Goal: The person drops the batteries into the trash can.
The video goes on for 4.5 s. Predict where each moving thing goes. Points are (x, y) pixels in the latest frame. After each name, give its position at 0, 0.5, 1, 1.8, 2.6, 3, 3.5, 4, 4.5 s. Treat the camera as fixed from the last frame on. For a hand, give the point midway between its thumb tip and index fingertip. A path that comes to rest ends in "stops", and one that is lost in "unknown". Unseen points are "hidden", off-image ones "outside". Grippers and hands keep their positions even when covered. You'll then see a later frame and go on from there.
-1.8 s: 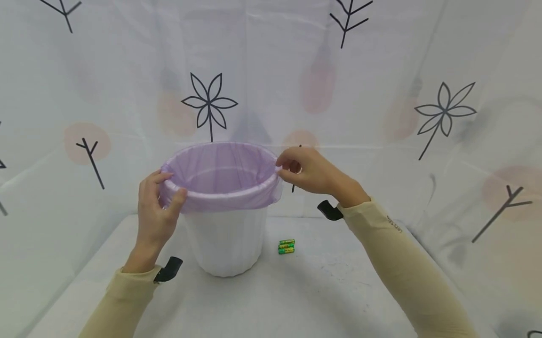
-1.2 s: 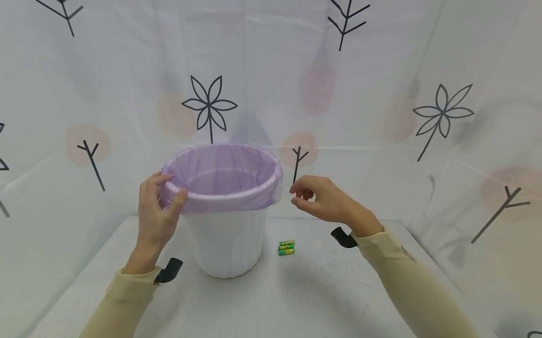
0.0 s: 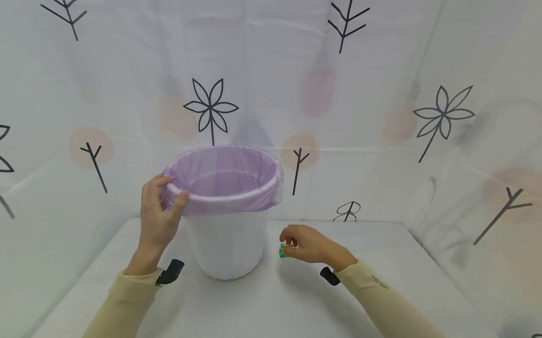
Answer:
green and yellow battery: (287, 254) (287, 254) (288, 254) (288, 258) (287, 260) (288, 254) (295, 242) (303, 219) (292, 186)
right hand: (290, 249) (292, 255) (291, 257) (292, 262) (291, 262) (294, 257) (302, 244) (310, 221) (301, 188)

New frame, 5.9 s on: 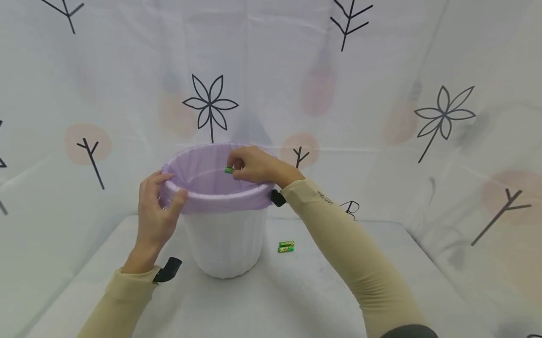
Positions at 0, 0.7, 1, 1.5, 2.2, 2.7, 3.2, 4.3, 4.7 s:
right hand: (240, 174) (238, 172) (239, 169) (270, 163) (302, 203) (297, 232) (292, 248) (291, 254) (291, 256)

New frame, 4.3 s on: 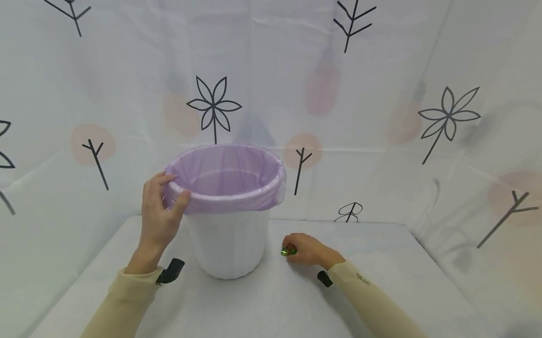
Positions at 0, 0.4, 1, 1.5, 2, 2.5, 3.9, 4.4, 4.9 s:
green and yellow battery: (289, 252) (289, 255) (288, 256) (291, 247) (300, 232) (295, 197) (241, 168) (238, 173) hidden
right hand: (293, 256) (293, 258) (293, 258) (297, 251) (305, 236) (301, 199) (251, 171) (247, 176) (246, 175)

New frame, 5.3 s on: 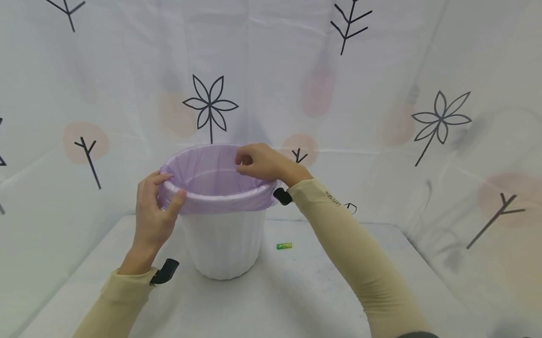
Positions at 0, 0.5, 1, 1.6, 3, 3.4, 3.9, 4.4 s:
right hand: (246, 167) (268, 165) (297, 181) (301, 213) (290, 247) stops

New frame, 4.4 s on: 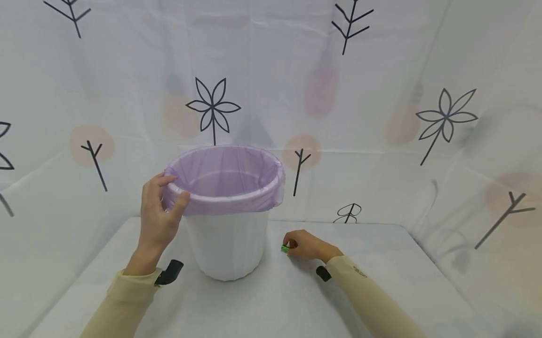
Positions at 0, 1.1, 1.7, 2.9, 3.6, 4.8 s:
green and yellow battery: (288, 249) (302, 231) (308, 205) (250, 173) (236, 174) hidden
right hand: (293, 252) (309, 234) (315, 210) (261, 175) (246, 177) (244, 172)

